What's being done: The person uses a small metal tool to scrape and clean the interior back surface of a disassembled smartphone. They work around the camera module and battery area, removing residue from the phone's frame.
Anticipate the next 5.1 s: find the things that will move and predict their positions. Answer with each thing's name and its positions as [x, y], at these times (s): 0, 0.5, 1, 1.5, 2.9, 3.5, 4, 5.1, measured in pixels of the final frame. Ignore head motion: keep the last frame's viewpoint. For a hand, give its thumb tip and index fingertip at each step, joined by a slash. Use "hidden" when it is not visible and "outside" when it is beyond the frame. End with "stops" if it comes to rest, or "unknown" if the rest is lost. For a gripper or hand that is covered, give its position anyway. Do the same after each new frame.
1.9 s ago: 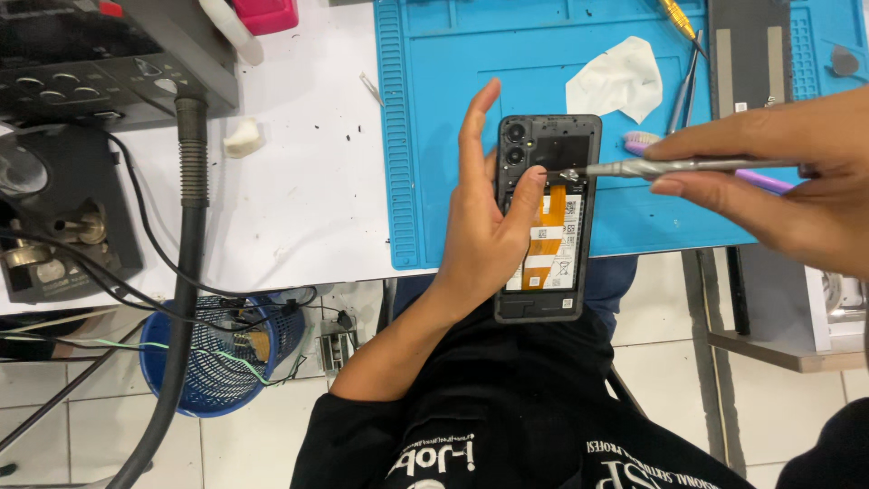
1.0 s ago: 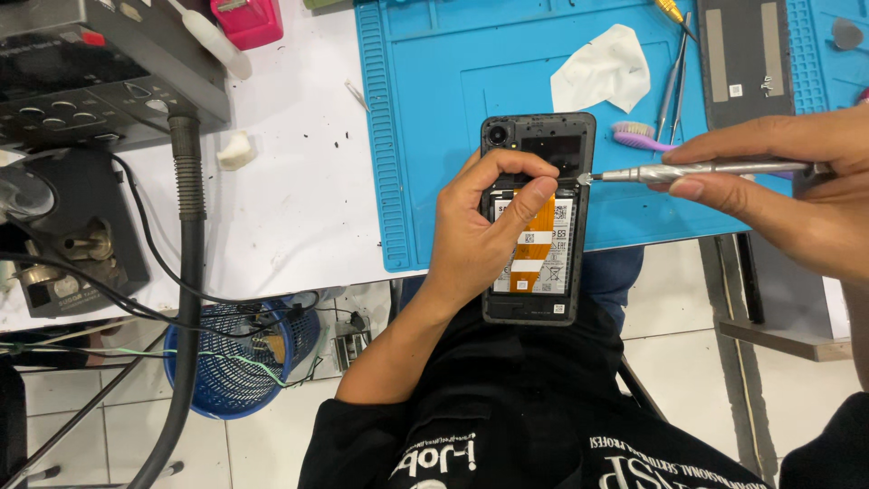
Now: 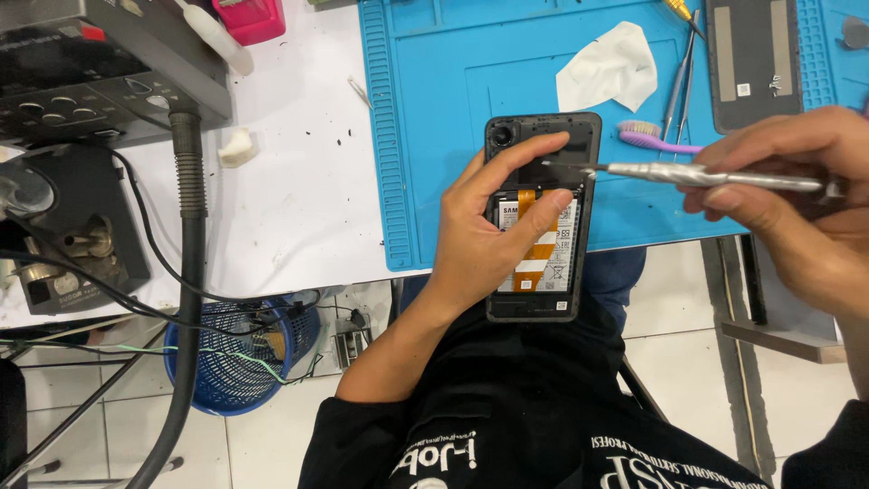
black smartphone with exposed battery: [539, 219] [563, 235] [558, 233] [553, 235] stops
silver precision screwdriver: [699, 175] [685, 198] [655, 187] [653, 186] [606, 127] [589, 141] [602, 138] [615, 142]
left hand: [565, 195]/[563, 146] [575, 208]/[605, 161] [569, 208]/[600, 162] [566, 209]/[589, 165] [574, 196]/[589, 148] [569, 200]/[584, 151] stops
right hand: [718, 194]/[733, 152] [730, 219]/[697, 206] [693, 215]/[665, 195] [668, 223]/[661, 177] [603, 200]/[566, 73] [597, 184]/[664, 129] [599, 142]/[650, 132] [612, 174]/[601, 95]

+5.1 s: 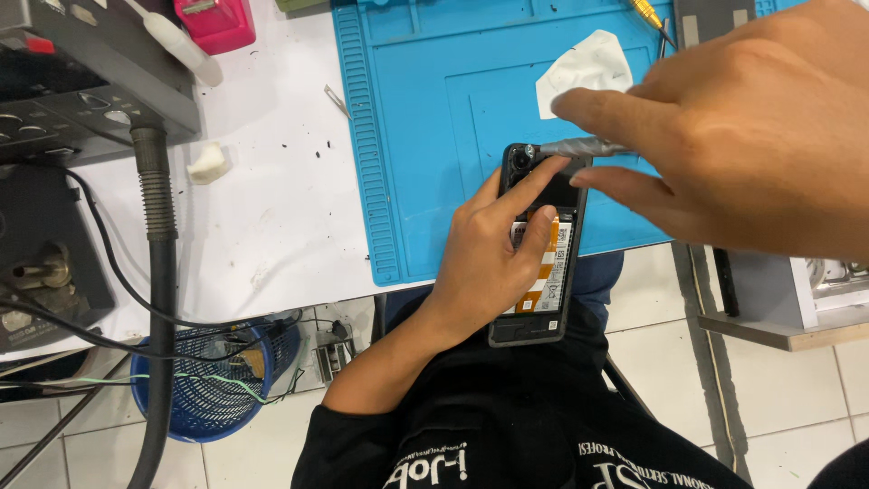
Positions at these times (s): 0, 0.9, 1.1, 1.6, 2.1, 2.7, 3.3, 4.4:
silver precision screwdriver: [595, 147] [673, 175] [667, 181] [696, 191] [693, 201] [655, 192] [631, 204] [615, 177]
left hand: [550, 206]/[561, 158] [562, 207]/[566, 199] [558, 204]/[560, 211] [547, 197]/[550, 194] [550, 200]/[551, 199] [533, 189]/[525, 138] stops
right hand: [593, 179]/[579, 101] [653, 202]/[630, 175] [642, 203]/[623, 179] [694, 216]/[673, 179] [683, 218]/[666, 182] [716, 221]/[656, 205] [628, 248]/[631, 188] [608, 244]/[593, 142]

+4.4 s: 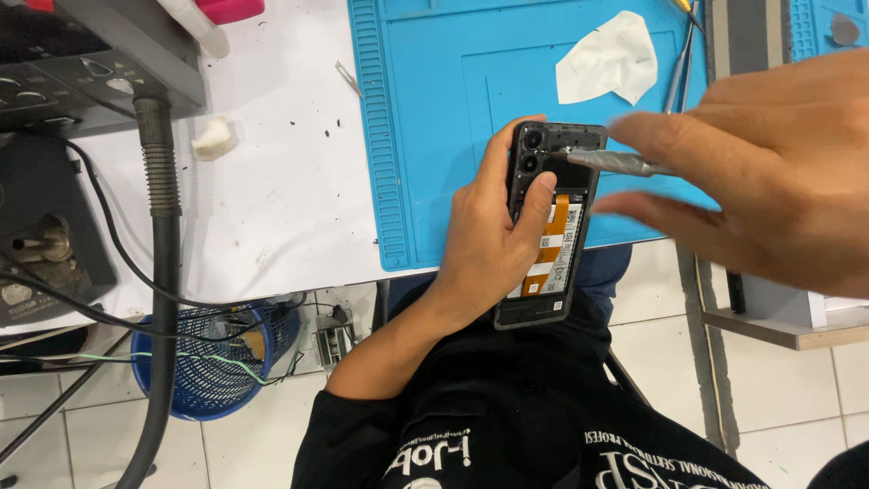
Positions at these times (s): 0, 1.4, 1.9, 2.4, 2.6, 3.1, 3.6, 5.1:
silver precision screwdriver: [638, 164] [679, 174] [714, 183] [713, 185] [710, 189] [709, 160] [693, 165] [689, 139]
left hand: [548, 174]/[541, 126] [570, 192]/[571, 199] [558, 178]/[562, 175] [557, 180]/[561, 178] [552, 176]/[556, 176] [549, 182]/[574, 153] [551, 187]/[581, 164] [554, 184]/[582, 155]
right hand: [626, 234]/[617, 127] [648, 169]/[657, 197] [703, 183]/[701, 173] [702, 190]/[702, 171] [697, 205]/[699, 160] [753, 188]/[732, 166] [735, 189]/[701, 162] [661, 178]/[715, 144]

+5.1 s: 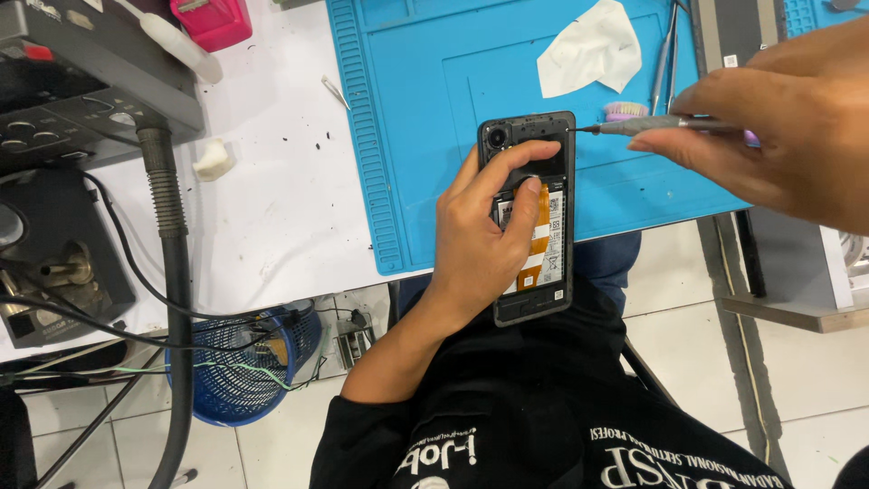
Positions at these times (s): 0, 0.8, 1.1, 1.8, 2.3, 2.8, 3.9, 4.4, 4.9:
silver precision screwdriver: [665, 125] [661, 123] [664, 122] [657, 127] [652, 130] [645, 140] [661, 174] [692, 169] [689, 170]
left hand: [529, 180]/[554, 150] [529, 182]/[552, 150] [529, 183]/[551, 151] [527, 183]/[547, 152] [527, 184]/[547, 149] [526, 185]/[550, 150] [544, 191]/[545, 192] [535, 186]/[541, 187] [531, 183]/[540, 187]
right hand: [640, 166]/[692, 128] [659, 153]/[653, 108] [648, 166]/[631, 82] [636, 181]/[641, 87] [641, 155]/[641, 112] [628, 157]/[659, 127] [637, 198]/[629, 163] [697, 187]/[682, 152] [684, 198]/[664, 161]

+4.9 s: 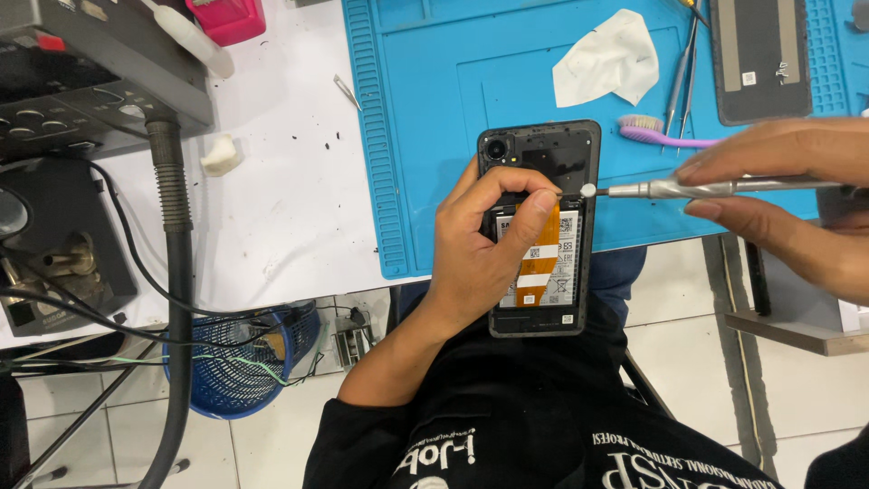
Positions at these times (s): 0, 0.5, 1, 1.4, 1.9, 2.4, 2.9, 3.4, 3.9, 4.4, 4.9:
silver precision screwdriver: [706, 187] [697, 166] [680, 164] [693, 171] [675, 153] [678, 151] [677, 144] [673, 153] [669, 145] [665, 147] [662, 153]
left hand: [545, 194]/[553, 199] [543, 194]/[570, 167] [541, 196]/[570, 171] [542, 196]/[572, 172] [540, 197]/[570, 168] stops
right hand: [699, 216]/[680, 177] [743, 211]/[715, 173] [721, 203]/[698, 166] [671, 234]/[716, 137] [675, 187]/[686, 142] [651, 217]/[703, 147] [665, 178]/[681, 138] [643, 210]/[684, 143] [657, 168]/[676, 141] [653, 190]/[713, 156] [651, 206]/[650, 109]

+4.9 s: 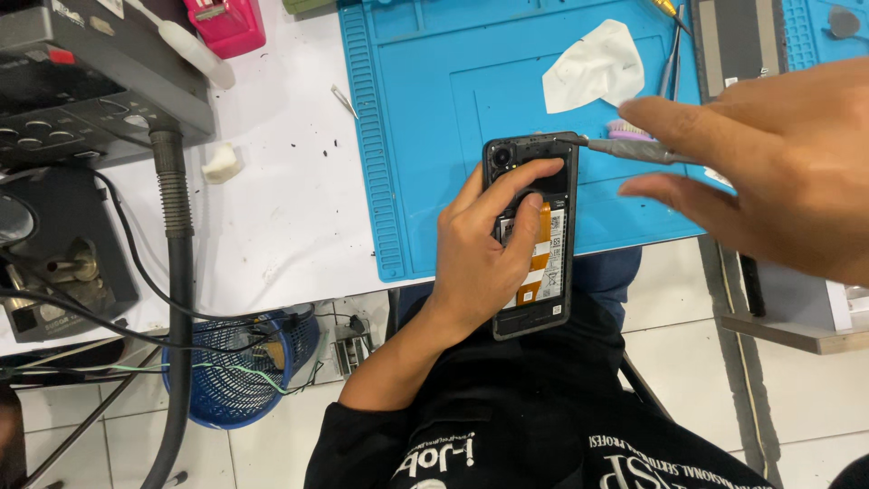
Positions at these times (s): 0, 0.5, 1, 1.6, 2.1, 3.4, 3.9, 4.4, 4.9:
black smartphone with exposed battery: [531, 235] [532, 233] [541, 224] [544, 222] [538, 225] [544, 225] [537, 222] [533, 222] [528, 222]
silver precision screwdriver: [648, 152] [696, 128] [855, 81] [810, 111] [663, 213] [635, 230] [654, 224] [653, 224] [670, 209]
left hand: [530, 197]/[556, 165] [532, 192]/[555, 152] [549, 186]/[558, 148] [539, 182]/[562, 172] [550, 198]/[560, 172] [559, 218]/[563, 218] [543, 197]/[548, 198] [539, 197]/[538, 207] [556, 216]/[538, 151]
right hand: [639, 205]/[635, 111] [699, 173]/[701, 105] [857, 75]/[859, 78] [819, 122]/[823, 113] [674, 224]/[637, 208] [639, 237]/[613, 230] [667, 236]/[638, 218] [653, 242]/[637, 209] [672, 229]/[677, 189]

